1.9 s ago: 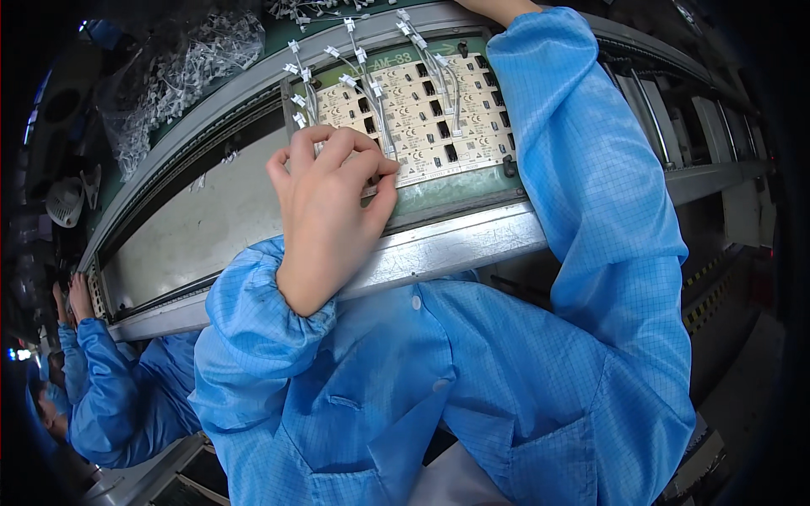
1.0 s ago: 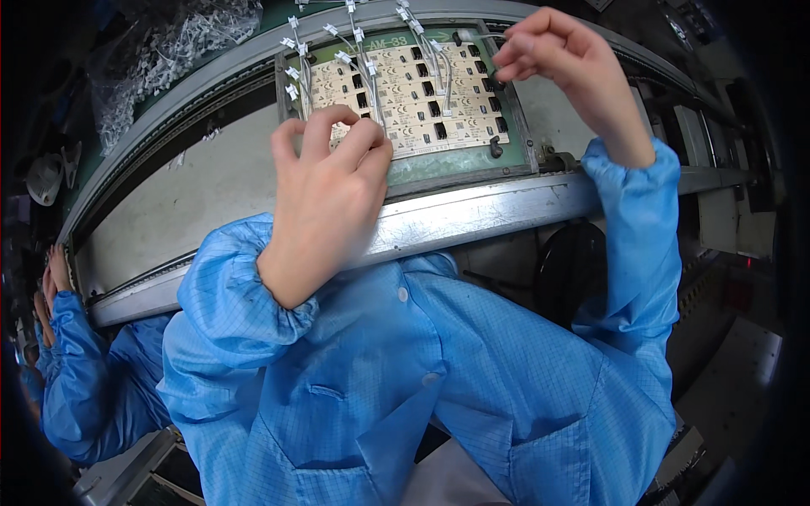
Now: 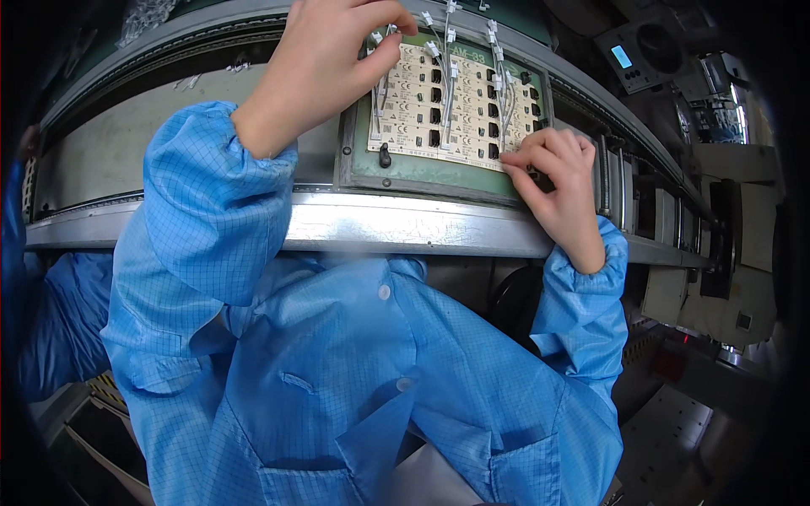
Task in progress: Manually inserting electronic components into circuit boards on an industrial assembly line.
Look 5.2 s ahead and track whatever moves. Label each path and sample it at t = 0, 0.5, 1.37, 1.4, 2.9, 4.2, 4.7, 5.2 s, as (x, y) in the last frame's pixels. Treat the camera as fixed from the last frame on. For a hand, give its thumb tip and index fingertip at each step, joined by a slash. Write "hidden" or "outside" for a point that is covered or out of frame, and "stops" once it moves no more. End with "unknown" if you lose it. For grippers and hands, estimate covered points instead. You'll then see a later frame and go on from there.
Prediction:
left hand: (392, 43)/(402, 32) (518, 37)/(496, 21) (544, 51)/(556, 50) (544, 43)/(555, 42) (473, 19)/(439, 1) (505, 38)/(507, 39) (461, 15)/(454, 8) (505, 37)/(509, 39)
right hand: (514, 169)/(514, 160) (563, 35)/(555, 17) (557, 65)/(550, 57) (557, 66)/(550, 58) (550, 68)/(535, 65) (544, 59)/(541, 54) (543, 61)/(541, 59) (551, 61)/(545, 61)

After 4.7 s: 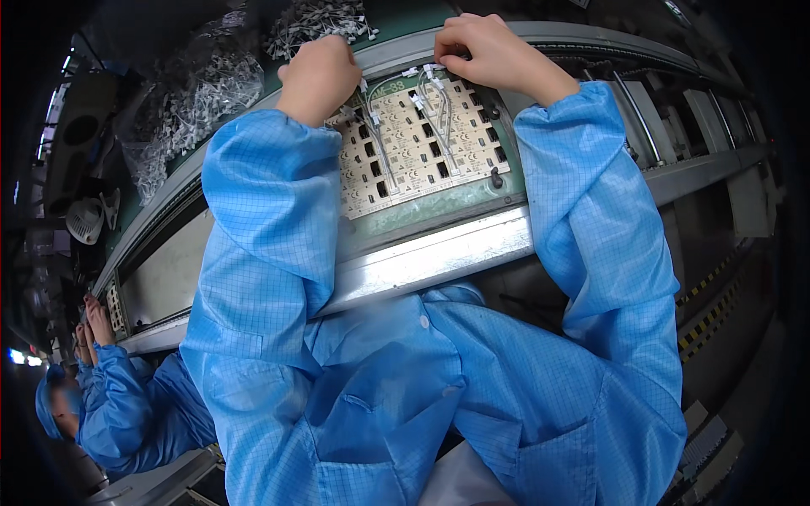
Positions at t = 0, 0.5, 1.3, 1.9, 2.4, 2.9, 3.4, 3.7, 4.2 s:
left hand: (354, 72)/(347, 65) (389, 73)/(396, 68) (339, 86)/(342, 80) (325, 93)/(332, 78) (324, 108)/(308, 92) (321, 120)/(316, 122) (342, 111)/(331, 106) (337, 100)/(321, 94) (339, 104)/(340, 101)
right hand: (447, 58)/(446, 55) (445, 60)/(444, 60) (446, 52)/(444, 50) (383, 69)/(371, 63) (349, 90)/(340, 84) (353, 93)/(352, 91) (363, 84)/(360, 86) (366, 79)/(361, 82) (373, 84)/(366, 89)

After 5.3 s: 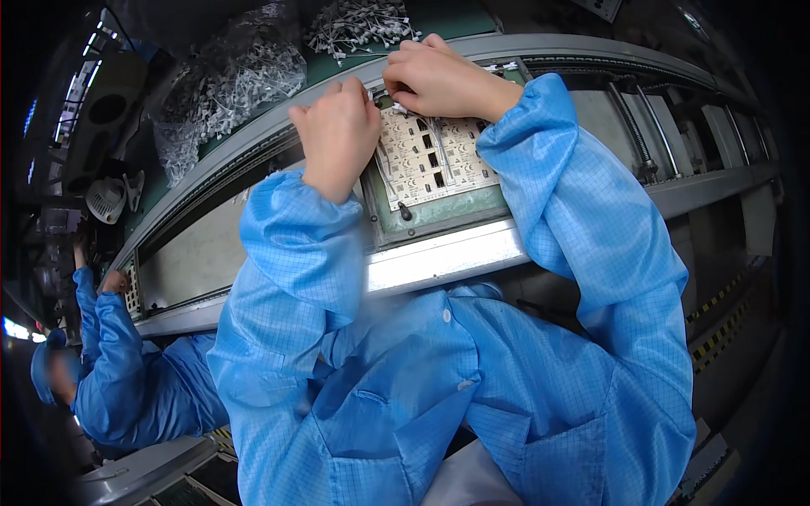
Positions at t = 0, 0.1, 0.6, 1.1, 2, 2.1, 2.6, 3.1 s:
green carrier pallet with wired circuit board panel: (454, 152) (454, 152) (454, 152) (454, 152) (454, 152) (454, 152) (456, 137) (606, 104)
left hand: (365, 104)/(358, 103) (367, 109)/(362, 105) (368, 109)/(361, 100) (361, 96)/(362, 92) (385, 99)/(392, 96) (383, 97)/(390, 94) (247, 107)/(243, 84) (279, 292)/(274, 284)
right hand: (400, 93)/(398, 91) (398, 90)/(397, 90) (396, 87)/(391, 87) (397, 77)/(389, 76) (466, 28)/(463, 29) (470, 21)/(466, 21) (351, 181)/(327, 135) (544, 131)/(533, 70)

